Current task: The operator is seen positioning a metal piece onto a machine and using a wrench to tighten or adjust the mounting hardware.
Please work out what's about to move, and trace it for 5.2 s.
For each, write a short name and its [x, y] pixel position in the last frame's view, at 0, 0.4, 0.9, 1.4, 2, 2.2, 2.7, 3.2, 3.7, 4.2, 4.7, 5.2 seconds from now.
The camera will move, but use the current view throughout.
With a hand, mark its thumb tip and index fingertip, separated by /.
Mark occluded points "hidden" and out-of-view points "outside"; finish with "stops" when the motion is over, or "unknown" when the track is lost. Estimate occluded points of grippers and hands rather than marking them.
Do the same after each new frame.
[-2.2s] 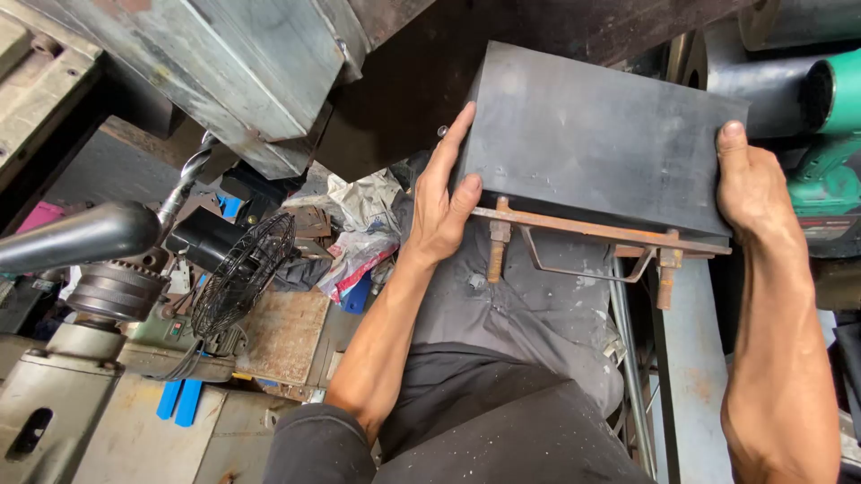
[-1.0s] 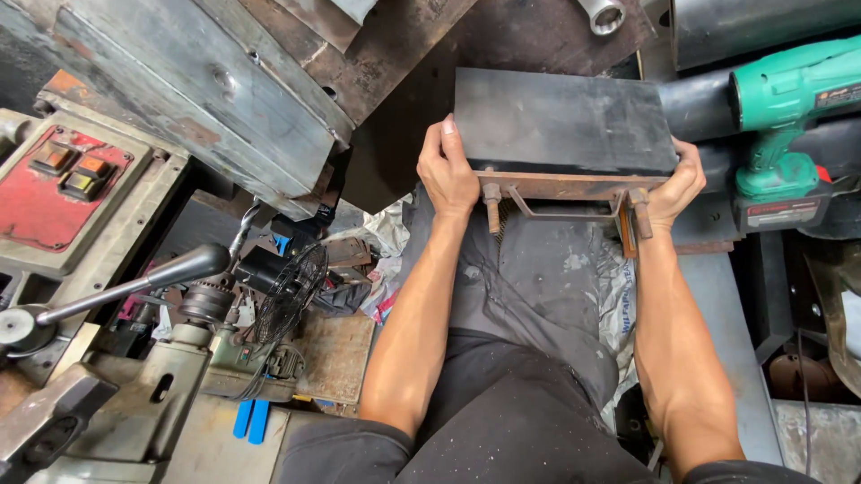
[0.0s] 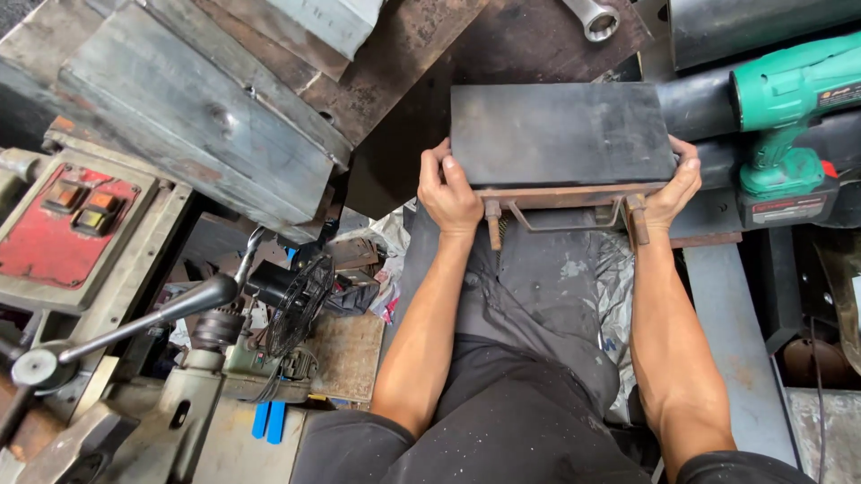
black rubber block with rusty handled steel plate: [560, 152] [550, 167] [568, 202] [538, 224] [525, 191] [525, 165] [508, 160] [516, 146] [521, 173] [522, 147] [517, 145] [478, 145]
left hand: [448, 157]/[448, 145] [477, 187]/[434, 167] [473, 256]/[450, 220] [429, 245]/[441, 215] [435, 236]/[408, 208] [432, 229]/[407, 204] [434, 201]/[413, 163] [427, 193]/[406, 156] [421, 218]/[391, 181] [437, 187]/[419, 165] [436, 187]/[415, 161] [409, 206]/[398, 189]
right hand: [688, 159]/[662, 147] [653, 158]/[644, 132] [674, 226]/[679, 178] [635, 245]/[653, 183] [595, 230]/[646, 179] [584, 228]/[645, 173] [578, 206]/[588, 190] [571, 201]/[589, 190] [581, 245]/[598, 227] [579, 193]/[589, 186] [572, 188]/[584, 183] [535, 169]/[560, 140]

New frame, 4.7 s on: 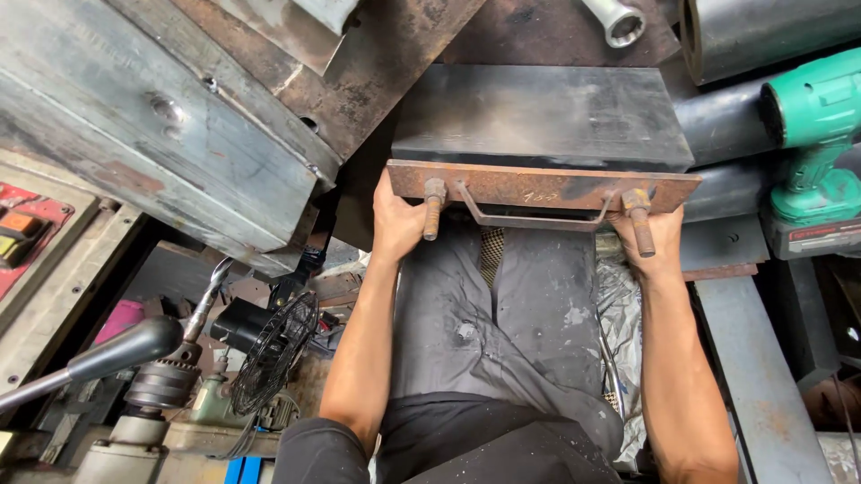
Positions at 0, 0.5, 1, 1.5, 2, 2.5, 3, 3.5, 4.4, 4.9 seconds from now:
black rubber block with rusty handled steel plate: [541, 148] [496, 146] [453, 128] [469, 122] [473, 124] [473, 119] [476, 113] [502, 107] [523, 117] [535, 113]
large steel combination wrench: [608, 11] [608, 11] [608, 11] [612, 9] [616, 6] [665, 37] [587, 210] [551, 182] [554, 184] [542, 188]
left hand: [446, 195]/[423, 165] [413, 217]/[400, 197] [396, 212]/[379, 203] [413, 209]/[376, 192] [388, 206]/[366, 192] [384, 197]/[376, 189] [386, 195]/[375, 186] [404, 199]/[388, 184] [415, 220]/[411, 207] [415, 220]/[416, 202]
right hand: [603, 198]/[616, 192] [569, 171]/[599, 138] [478, 121]/[487, 8] [487, 88]/[528, 35] [562, 57]/[590, 17] [628, 123]/[656, 122] [570, 272]/[578, 275] [520, 235]/[550, 234] [524, 198]/[544, 208] [496, 227]/[518, 227]

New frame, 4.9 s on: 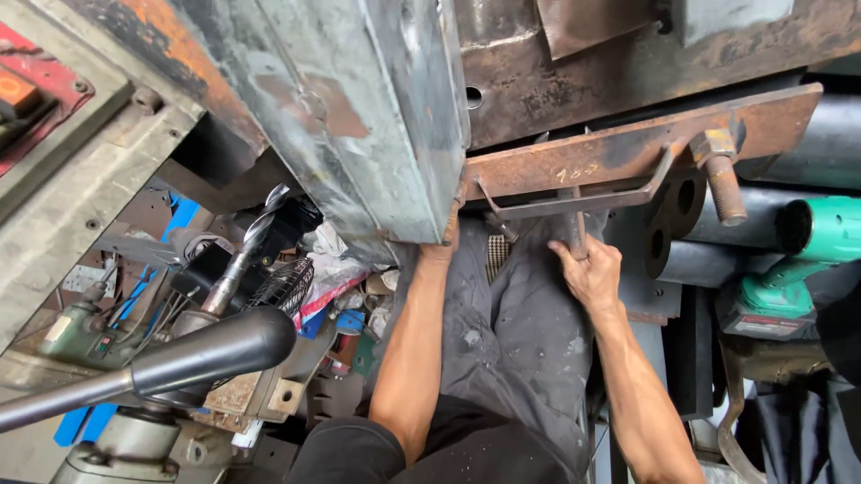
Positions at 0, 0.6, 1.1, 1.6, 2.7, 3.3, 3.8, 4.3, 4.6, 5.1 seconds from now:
black rubber block with rusty handled steel plate: [626, 151] [628, 142] [632, 149] [640, 130] [616, 130] [621, 128] [647, 128] [642, 128] [633, 126] [648, 169]
large steel combination wrench: [573, 215] [588, 218] [570, 220] [586, 215] [586, 234] [565, 238] [528, 208] [525, 201] [527, 201] [706, 253]
left hand: [449, 207]/[459, 190] [455, 198]/[455, 186] [455, 200]/[460, 186] [462, 183]/[455, 170] [421, 167]/[427, 154] [446, 162]/[427, 146] [451, 158]/[444, 150] [445, 153]/[440, 143] [458, 157]/[437, 143] [575, 263]/[576, 261]
right hand: [549, 249]/[570, 255] [567, 249]/[592, 257] [550, 255]/[567, 268] [564, 252]/[586, 258] [577, 289]/[589, 288] [581, 276]/[596, 278] [560, 229]/[577, 223] [556, 219]/[576, 216] [559, 223]/[573, 220] [665, 295]/[670, 300]

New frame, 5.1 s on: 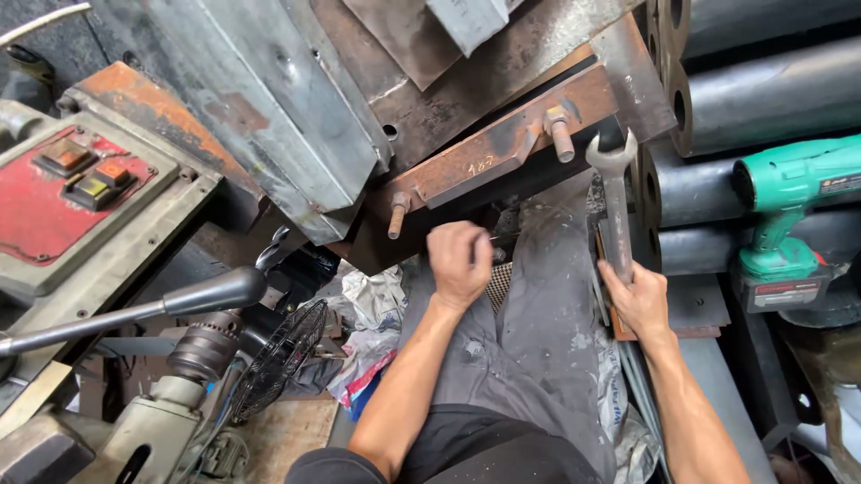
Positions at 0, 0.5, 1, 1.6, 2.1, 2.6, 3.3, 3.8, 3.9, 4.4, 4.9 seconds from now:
black rubber block with rusty handled steel plate: [504, 151] [526, 134] [522, 126] [519, 117] [511, 112] [506, 131] [508, 117] [509, 121] [514, 127] [538, 109] [533, 115]
large steel combination wrench: [618, 215] [611, 140] [619, 120] [616, 112] [594, 105] [582, 119] [595, 225] [538, 182] [533, 180] [522, 152] [514, 155]
left hand: [484, 235]/[480, 231] [549, 190]/[558, 184] [545, 174]/[585, 152] [548, 162]/[585, 134] [563, 147]/[612, 126] [555, 130]/[607, 110] [485, 221]/[493, 198] [478, 205]/[484, 189] [477, 215]/[481, 206] [489, 188]/[508, 167] [503, 186]/[530, 164]
right hand: [601, 261]/[613, 267] [596, 184]/[603, 195] [621, 176]/[605, 199] [624, 152]/[615, 178] [605, 164]/[581, 190] [594, 161]/[578, 214] [612, 253]/[614, 284] [551, 205]/[564, 224] [542, 193]/[556, 205] [532, 179]/[544, 204] [533, 181]/[541, 219]

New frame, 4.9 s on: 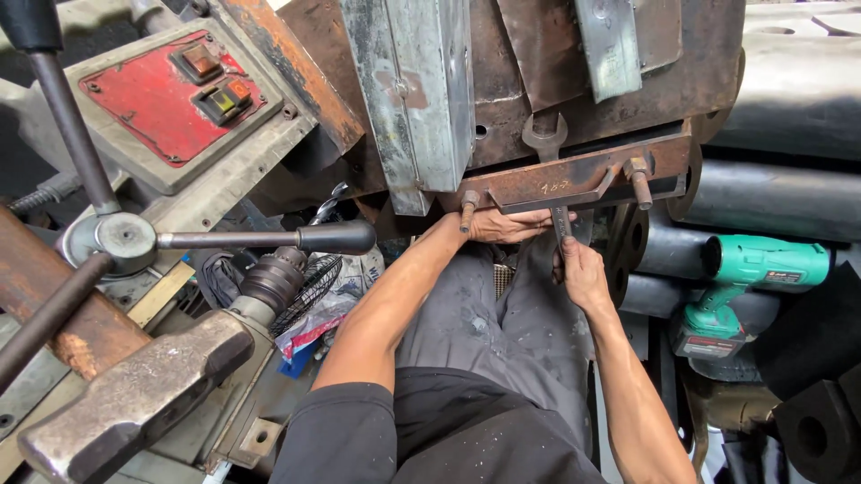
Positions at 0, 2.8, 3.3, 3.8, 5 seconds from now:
black rubber block with rusty handled steel plate: [576, 180] [614, 179] [640, 187] [640, 187] [662, 181]
large steel combination wrench: [557, 208] hidden [641, 253] [640, 233] [696, 236]
left hand: [535, 229]/[566, 220] [510, 211]/[496, 199] [570, 283]/[568, 262] [733, 273]/[762, 246] [727, 217]/[692, 224]

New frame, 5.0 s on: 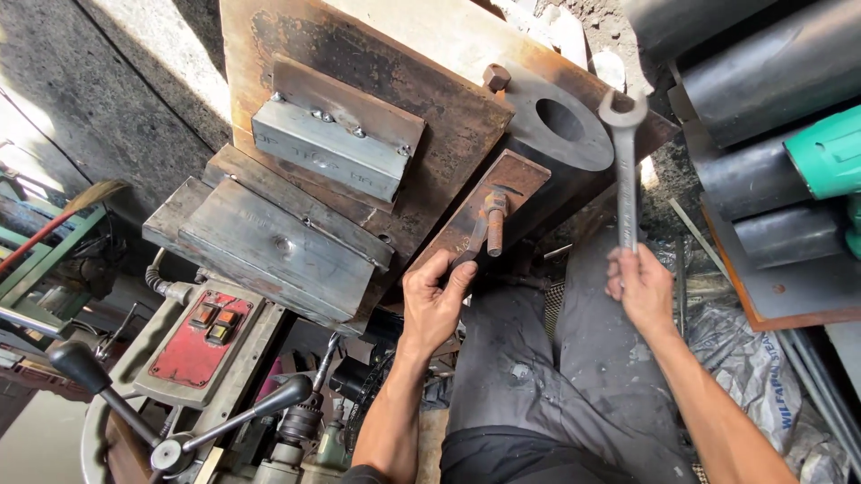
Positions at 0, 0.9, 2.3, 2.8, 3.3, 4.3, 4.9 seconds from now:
black rubber block with rusty handled steel plate: [511, 188] [491, 195] [489, 182] [496, 187] [530, 200] [532, 189] [548, 198]
large steel combination wrench: [626, 188] [536, 189] [556, 121] [553, 133] [562, 164] [563, 146] [549, 167]
left hand: [474, 261]/[459, 277] [523, 261]/[531, 247] [537, 152]/[529, 131] [537, 156]/[530, 130] [569, 158]/[572, 143] [569, 148]/[565, 130] [603, 164]/[592, 158]
right hand: [622, 249]/[611, 259] [565, 230]/[573, 247] [594, 164]/[617, 195] [585, 171]/[608, 203] [585, 199]/[609, 230] [593, 192]/[614, 222] [567, 209]/[603, 237]

